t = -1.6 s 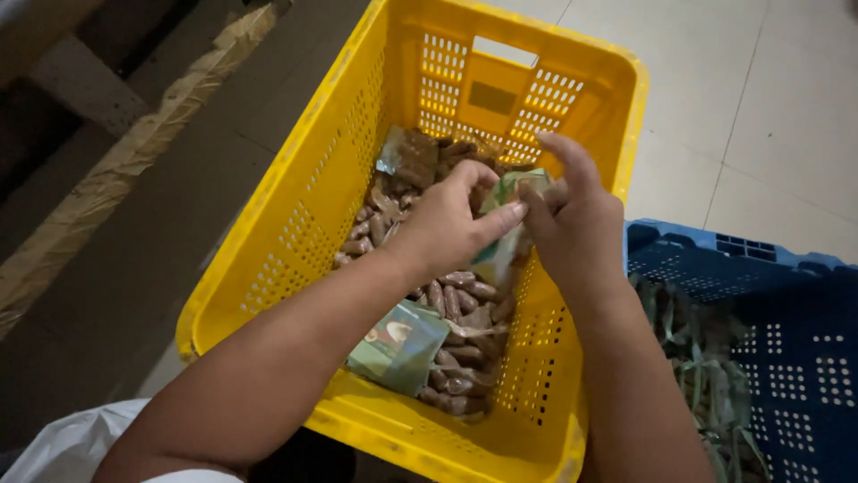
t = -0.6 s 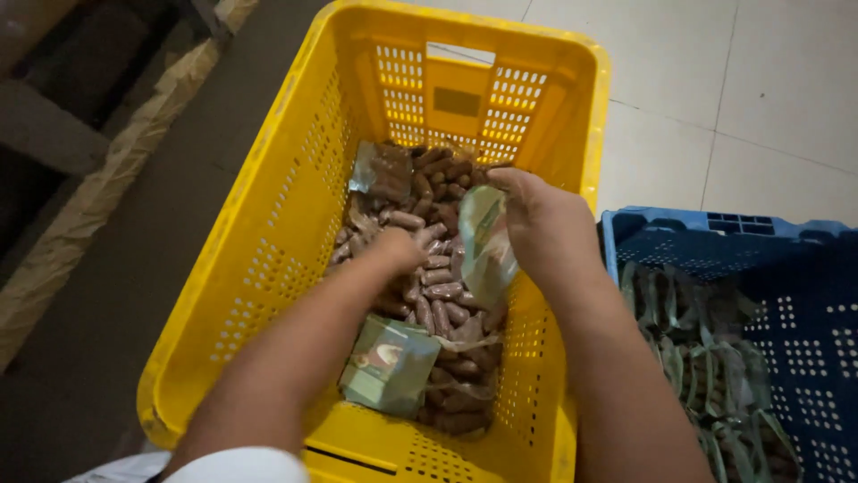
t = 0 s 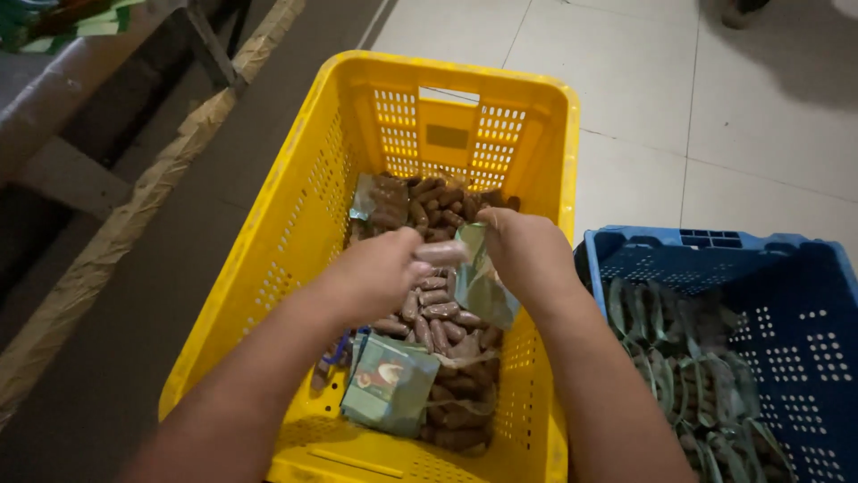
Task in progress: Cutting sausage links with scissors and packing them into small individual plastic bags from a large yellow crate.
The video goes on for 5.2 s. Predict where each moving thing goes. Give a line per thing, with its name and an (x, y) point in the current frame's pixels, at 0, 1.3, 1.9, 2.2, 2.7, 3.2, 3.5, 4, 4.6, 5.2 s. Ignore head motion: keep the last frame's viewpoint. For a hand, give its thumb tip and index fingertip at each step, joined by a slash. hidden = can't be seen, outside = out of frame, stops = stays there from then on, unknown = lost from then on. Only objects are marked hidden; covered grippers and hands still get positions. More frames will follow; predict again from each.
green printed plastic pouch: (483, 275) (444, 244) (474, 189) (501, 172) (484, 185) (463, 207) (485, 212) (504, 182) (493, 191) (479, 213)
small brown sausage link: (440, 252) hidden (502, 236) (495, 217) (494, 227) (468, 252) (485, 259) (491, 229) (487, 242) (480, 259)
small brown sausage link: hidden hidden hidden hidden (395, 217) (426, 222) (457, 214) (505, 203) (497, 216) (484, 235)
left hand: (427, 274)/(416, 268) (432, 265)/(426, 254) (365, 207)/(351, 212) (403, 280)/(396, 271) (397, 238)/(387, 231) (425, 247)/(428, 219) (473, 243)/(461, 243) (438, 200)/(438, 199) (447, 307)/(444, 310) (444, 227)/(434, 217)
right hand: (492, 231)/(479, 215) (464, 250)/(470, 218) (505, 190)/(506, 199) (528, 173)/(501, 175) (522, 183)/(500, 184) (505, 193)/(476, 193) (486, 192)/(476, 194) (556, 167)/(511, 159) (538, 174)/(501, 166) (507, 195)/(483, 191)

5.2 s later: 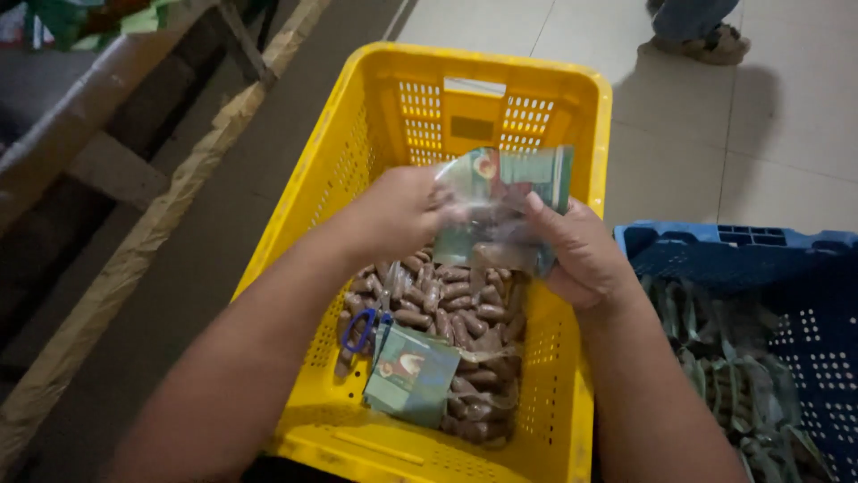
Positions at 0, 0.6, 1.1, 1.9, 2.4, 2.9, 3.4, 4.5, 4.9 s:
green printed plastic pouch: (503, 208) (559, 186) (536, 184) (520, 197) (529, 202) (545, 187) (547, 178) (556, 171) (546, 179)
small brown sausage link: (503, 255) (521, 245) (535, 236) (515, 237) (523, 230) (530, 224) (536, 217) (537, 216) (532, 221)
small brown sausage link: (507, 231) (528, 221) (546, 212) (527, 217) (536, 210) (545, 204) (553, 198) (556, 199) (547, 205)
small brown sausage link: (463, 211) (511, 195) (552, 183) (535, 194) (545, 186) (556, 180) (566, 173) (572, 177) (558, 184)
small brown sausage link: hidden hidden hidden (448, 193) (492, 178) (535, 163) (576, 148) (587, 148) (571, 153)
small brown sausage link: hidden hidden hidden hidden hidden hidden hidden (484, 247) (417, 266)
left hand: (466, 222)/(457, 212) (517, 179)/(498, 154) (449, 294)/(448, 298) (431, 208)/(438, 204) (524, 220)/(522, 197) (538, 208)/(525, 201) (479, 236)/(470, 244) (478, 258)/(470, 257) (429, 284)/(424, 256)
right hand: (531, 190)/(507, 186) (578, 171)/(546, 164) (602, 160)/(544, 143) (572, 167)/(525, 159) (552, 169)/(524, 167) (560, 176)/(538, 177) (598, 161)/(560, 153) (611, 159)/(570, 149) (596, 153)/(557, 156)

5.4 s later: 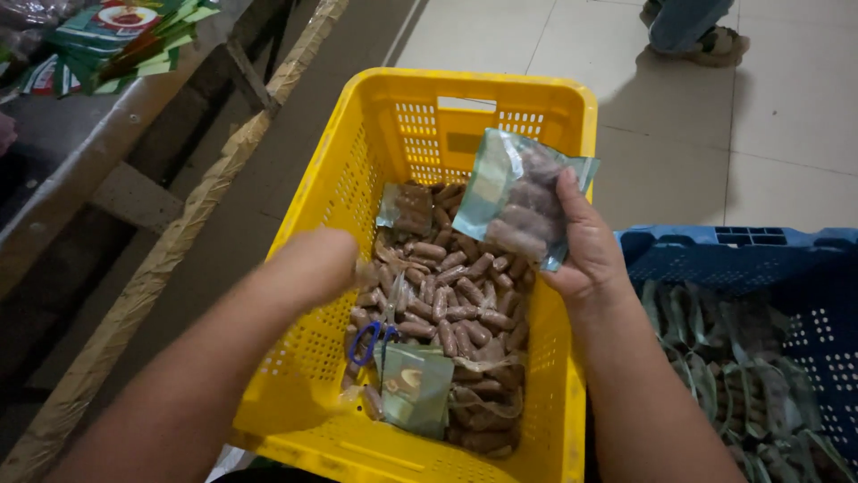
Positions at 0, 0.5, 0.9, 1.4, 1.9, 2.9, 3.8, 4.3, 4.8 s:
green printed plastic pouch: (523, 197) (508, 215) (503, 228) (518, 238) (514, 228) (524, 220) (507, 221) (511, 227) (513, 204)
small brown sausage link: (516, 240) (505, 258) hidden hidden hidden hidden hidden hidden hidden
small brown sausage link: (528, 221) (514, 235) hidden hidden hidden hidden hidden hidden hidden
small brown sausage link: (536, 197) (518, 212) hidden hidden hidden hidden hidden hidden hidden
small brown sausage link: (542, 166) (524, 189) hidden hidden hidden hidden hidden hidden hidden
small brown sausage link: (362, 274) (454, 206) hidden hidden hidden hidden hidden hidden hidden
left hand: (372, 286)/(350, 281) (452, 234)/(450, 226) (478, 229)/(479, 242) (485, 216)/(487, 241) (320, 285)/(328, 281) unknown
right hand: (568, 165)/(536, 173) (541, 179)/(511, 189) (512, 203)/(501, 209) (529, 198)/(500, 211) (566, 203)/(509, 197) (541, 205)/(538, 205) (499, 235)/(507, 206) (517, 222)/(520, 207) (618, 191)/(527, 169)

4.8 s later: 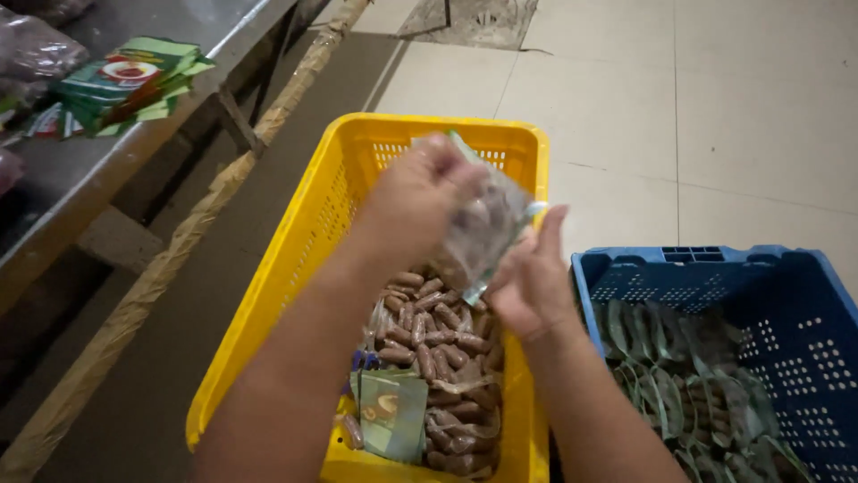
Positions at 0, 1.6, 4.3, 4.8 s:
right hand: (566, 204)/(492, 190) (565, 207)/(560, 203) outside (519, 253)/(531, 246)

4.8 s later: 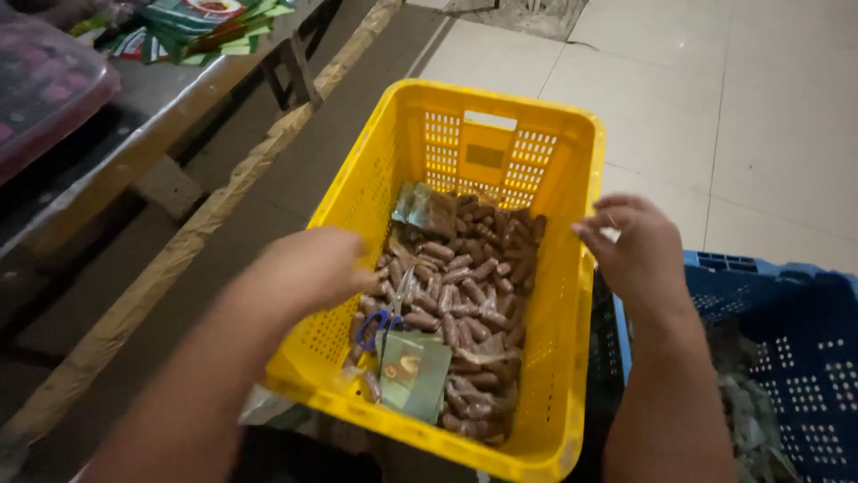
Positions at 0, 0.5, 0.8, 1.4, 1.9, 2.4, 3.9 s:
green printed plastic pouch: (413, 376) (413, 376) (424, 368) (426, 329) (443, 340) (445, 337) (537, 196)
left hand: (368, 284)/(355, 269) (411, 335)/(419, 318) (413, 339)/(414, 329) (424, 302)/(428, 299) (432, 326)/(431, 313) (436, 305)/(435, 298) (493, 214)/(499, 210)
right hand: (566, 230)/(579, 225) (522, 238)/(526, 215) (519, 238)/(518, 224) (507, 266)/(505, 238) (502, 261)/(505, 250) (513, 236)/(510, 222) (541, 207)/(536, 204)

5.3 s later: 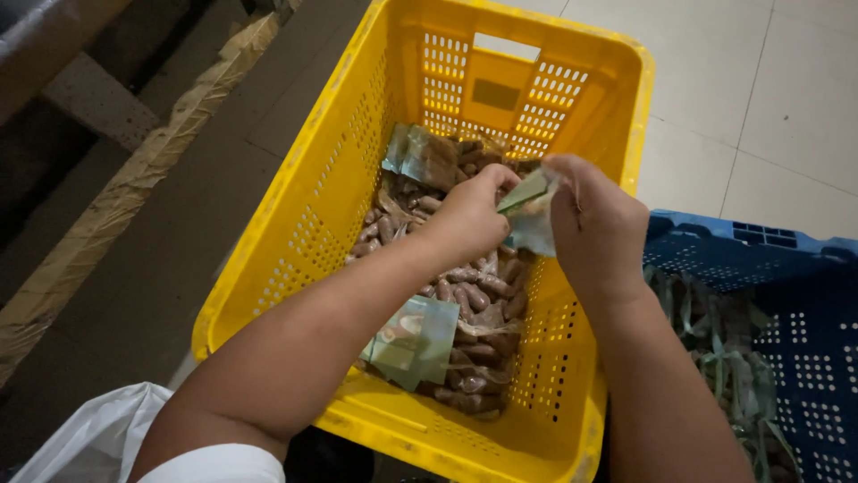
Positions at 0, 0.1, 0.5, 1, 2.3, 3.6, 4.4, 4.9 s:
green printed plastic pouch: (534, 208) (537, 213) (538, 219) (533, 220) (524, 204) (577, 133) (595, 129) (535, 162)
small brown sausage link: hidden hidden hidden hidden hidden (583, 198) (593, 190) (547, 220)
small brown sausage link: hidden hidden hidden hidden hidden hidden (453, 159) (498, 180)
left hand: (519, 220)/(523, 188) (518, 226)/(525, 192) (466, 249)/(451, 246) (456, 237)/(449, 218) (511, 209)/(500, 205) (462, 150)/(439, 142) (457, 192)/(443, 189) (481, 193)/(469, 199)
right hand: (560, 180)/(554, 166) (568, 181)/(555, 169) (570, 181)/(564, 167) (562, 180)/(554, 164) (541, 171)/(530, 156) (592, 153)/(588, 134) (650, 135)/(610, 132) (589, 156)/(558, 153)

